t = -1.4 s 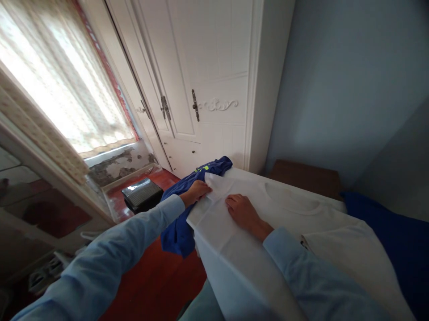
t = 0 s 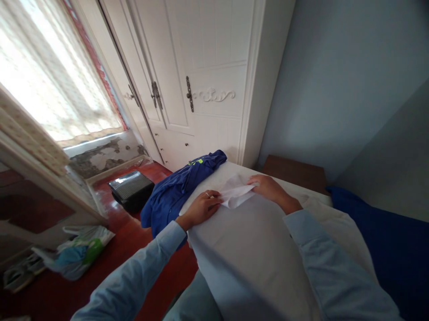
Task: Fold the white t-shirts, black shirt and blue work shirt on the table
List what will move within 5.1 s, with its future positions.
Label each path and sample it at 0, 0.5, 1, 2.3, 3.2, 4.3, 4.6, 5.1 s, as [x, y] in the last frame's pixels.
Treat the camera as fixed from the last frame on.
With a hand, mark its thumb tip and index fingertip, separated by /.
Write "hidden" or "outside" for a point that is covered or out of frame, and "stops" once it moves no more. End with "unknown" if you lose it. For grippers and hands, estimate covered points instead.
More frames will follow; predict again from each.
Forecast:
left hand: [219, 206]/[224, 203] [221, 209]/[223, 209] [223, 217]/[229, 213] [211, 205]/[218, 194] [207, 199]/[213, 192] [222, 210]/[224, 212] stops
right hand: [251, 189]/[245, 185] [245, 203]/[234, 206] [237, 207]/[234, 208] [243, 200]/[238, 196] [242, 192]/[242, 199] [241, 195]/[238, 194] [240, 199]/[238, 191] [241, 203]/[238, 191]

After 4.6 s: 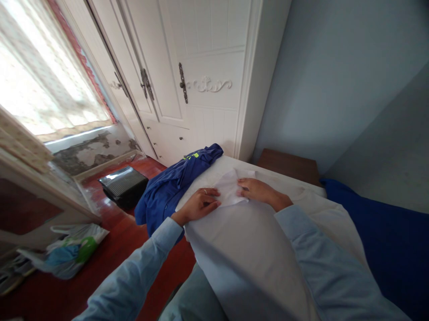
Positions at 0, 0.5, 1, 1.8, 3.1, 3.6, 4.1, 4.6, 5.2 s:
left hand: [219, 205]/[219, 209] [218, 206]/[218, 209] [219, 205]/[221, 205] [236, 194]/[237, 200] [232, 187]/[236, 197] [230, 188]/[234, 196] [226, 186]/[228, 194] stops
right hand: [238, 193]/[236, 185] [238, 197]/[235, 185] [236, 184]/[233, 186] [238, 185]/[240, 201] [230, 186]/[236, 200] [225, 185]/[233, 197] [226, 185]/[233, 196] [227, 183]/[233, 195] [222, 181]/[229, 194]

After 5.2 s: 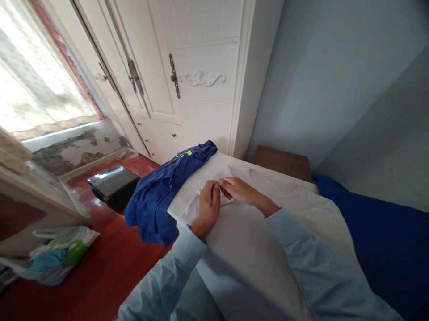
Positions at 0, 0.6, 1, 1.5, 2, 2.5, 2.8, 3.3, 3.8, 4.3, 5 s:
white t-shirt: [251, 241] [249, 239] [250, 240] [251, 241] [251, 241] [251, 240] [252, 240] [255, 240] [255, 241] [254, 237] [246, 234]
left hand: [218, 184]/[222, 191] [222, 185]/[225, 188] [223, 185]/[225, 192] [220, 186]/[223, 193] [219, 185]/[223, 194] [221, 185]/[224, 194] [218, 185]/[222, 193] [216, 187]/[220, 194] [216, 185]/[218, 188] [218, 186]/[220, 191] [227, 191]/[229, 196]
right hand: [216, 180]/[223, 193] [220, 180]/[224, 193] [220, 182]/[225, 195] [216, 181]/[223, 195] [217, 181]/[224, 195] [216, 182]/[223, 196] [216, 182]/[222, 195] [215, 183]/[221, 195] [220, 181]/[222, 187] [223, 178]/[225, 185] [228, 180]/[229, 185]

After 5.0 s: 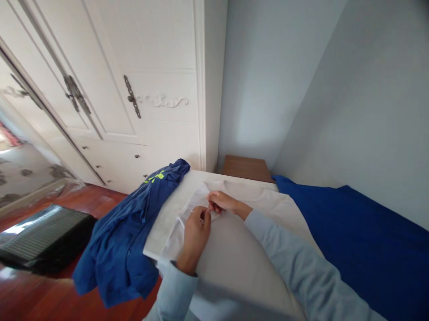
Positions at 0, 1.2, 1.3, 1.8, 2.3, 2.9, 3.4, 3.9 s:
white t-shirt: [235, 250] [226, 271] [228, 269] [245, 266] stops
left hand: [209, 210]/[211, 214] [210, 214]/[212, 219] [210, 214]/[212, 219] [234, 228]/[229, 214] [230, 218]/[224, 203] [226, 209]/[221, 196] [226, 207]/[221, 196] [224, 207]/[226, 201]
right hand: [207, 198]/[209, 203] [221, 196]/[227, 202] [230, 207]/[236, 214] [267, 235]/[264, 218] [257, 221]/[258, 206] [257, 228]/[256, 208] [263, 234]/[258, 222] outside

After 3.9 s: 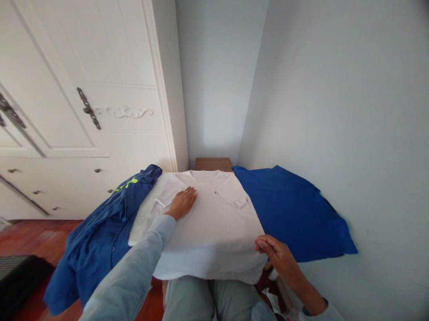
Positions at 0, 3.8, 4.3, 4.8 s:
white t-shirt: [211, 225] [207, 259] [213, 260] [208, 220]
right hand: [258, 239]/[255, 249] [331, 279]/[320, 273] [337, 291]/[326, 287] [282, 195]/[281, 199]

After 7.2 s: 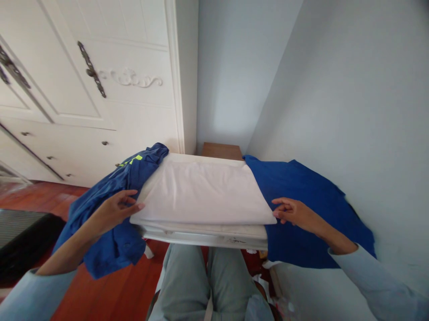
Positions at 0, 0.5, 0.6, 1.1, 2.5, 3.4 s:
left hand: [146, 198]/[140, 190] [197, 176]/[193, 166] [195, 175]/[192, 166] [194, 175]/[190, 167] [188, 169]/[186, 167] [173, 179]/[171, 170]
right hand: [272, 211]/[269, 205] [203, 175]/[205, 165] [201, 174]/[203, 165] [223, 173]/[225, 167] stops

